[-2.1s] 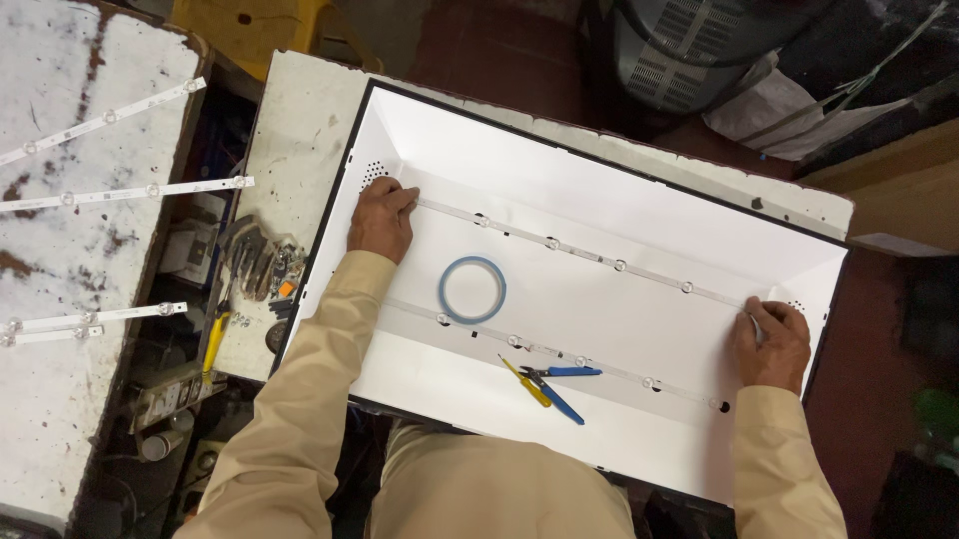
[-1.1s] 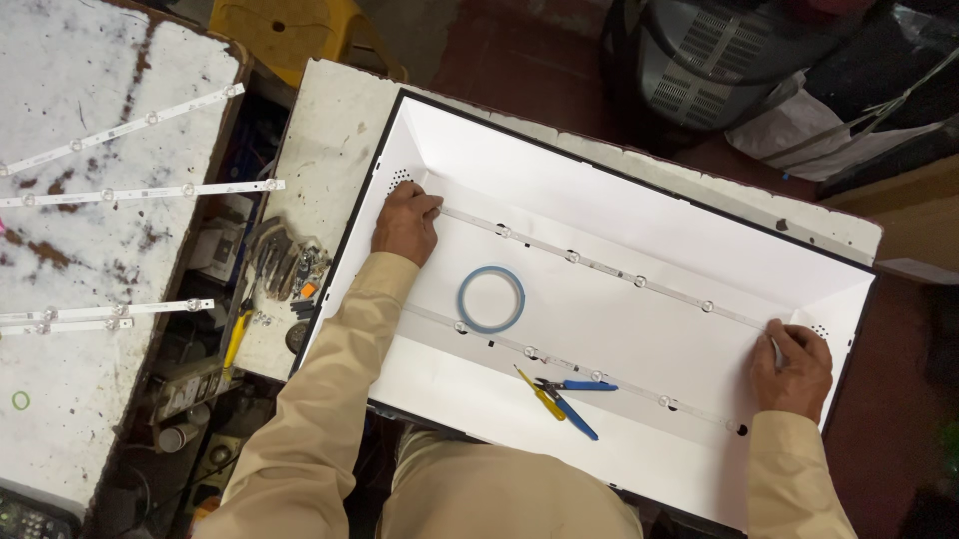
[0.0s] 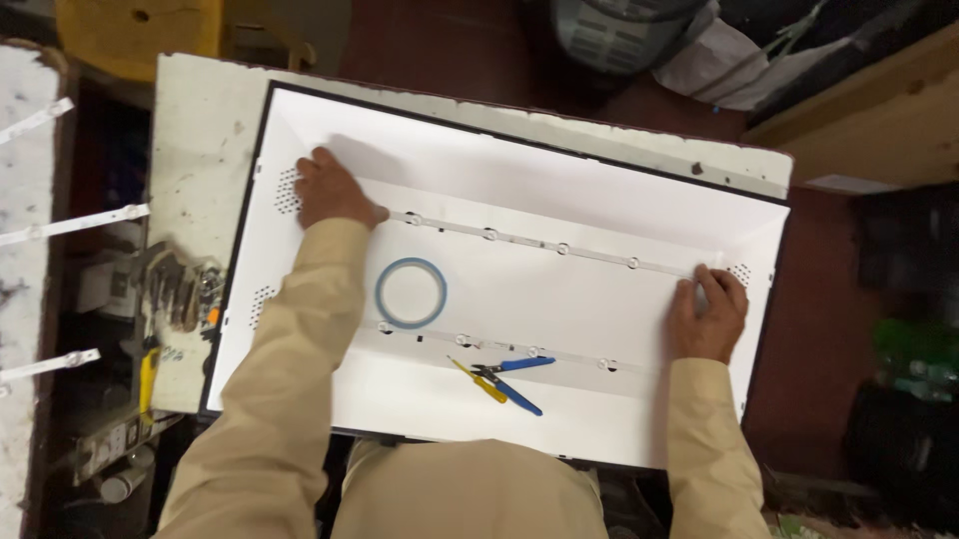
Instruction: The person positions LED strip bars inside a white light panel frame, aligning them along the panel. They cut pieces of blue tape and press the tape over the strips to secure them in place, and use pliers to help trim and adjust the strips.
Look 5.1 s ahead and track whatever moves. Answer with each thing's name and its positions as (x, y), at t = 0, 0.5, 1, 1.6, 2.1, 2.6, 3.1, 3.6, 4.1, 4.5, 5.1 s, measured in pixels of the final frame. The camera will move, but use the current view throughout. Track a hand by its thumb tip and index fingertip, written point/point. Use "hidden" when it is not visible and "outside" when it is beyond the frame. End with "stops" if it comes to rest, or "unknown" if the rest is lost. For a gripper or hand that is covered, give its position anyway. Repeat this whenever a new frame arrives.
small yellow screwdriver: (481, 382) (481, 382) (481, 382) (481, 382) (481, 382) (481, 382) (476, 385) (516, 296) (498, 257) stops
left hand: (386, 215)/(323, 157) (419, 209)/(377, 153) (477, 237)/(480, 124) (479, 240)/(484, 114) (488, 238)/(490, 234) (486, 250)/(487, 243) (484, 253)/(487, 243) (484, 249)/(485, 244) stops
right hand: (684, 277)/(699, 262) (515, 237)/(532, 236) (524, 239)/(546, 240) (528, 238)/(547, 239) (497, 233)/(500, 222) (510, 278)/(510, 269) (491, 392)/(497, 382) (514, 300)/(517, 290) (498, 256)/(497, 251) (495, 254)/(498, 260) (501, 261)/(494, 244)

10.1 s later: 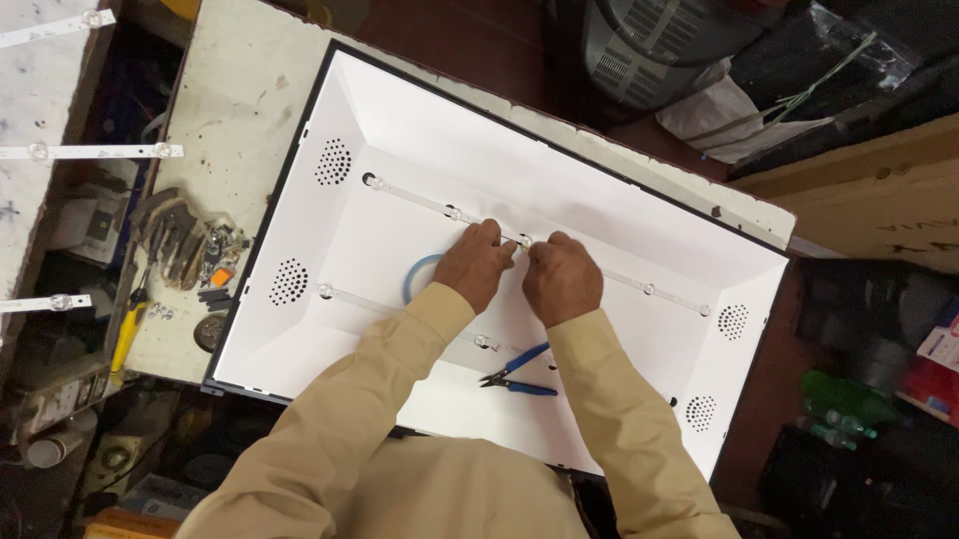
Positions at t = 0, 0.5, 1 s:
small yellow screwdriver: (527, 252) (536, 256) (557, 254)
right hand: (534, 253)/(530, 258) (544, 256)/(544, 256) (547, 254)/(554, 244)

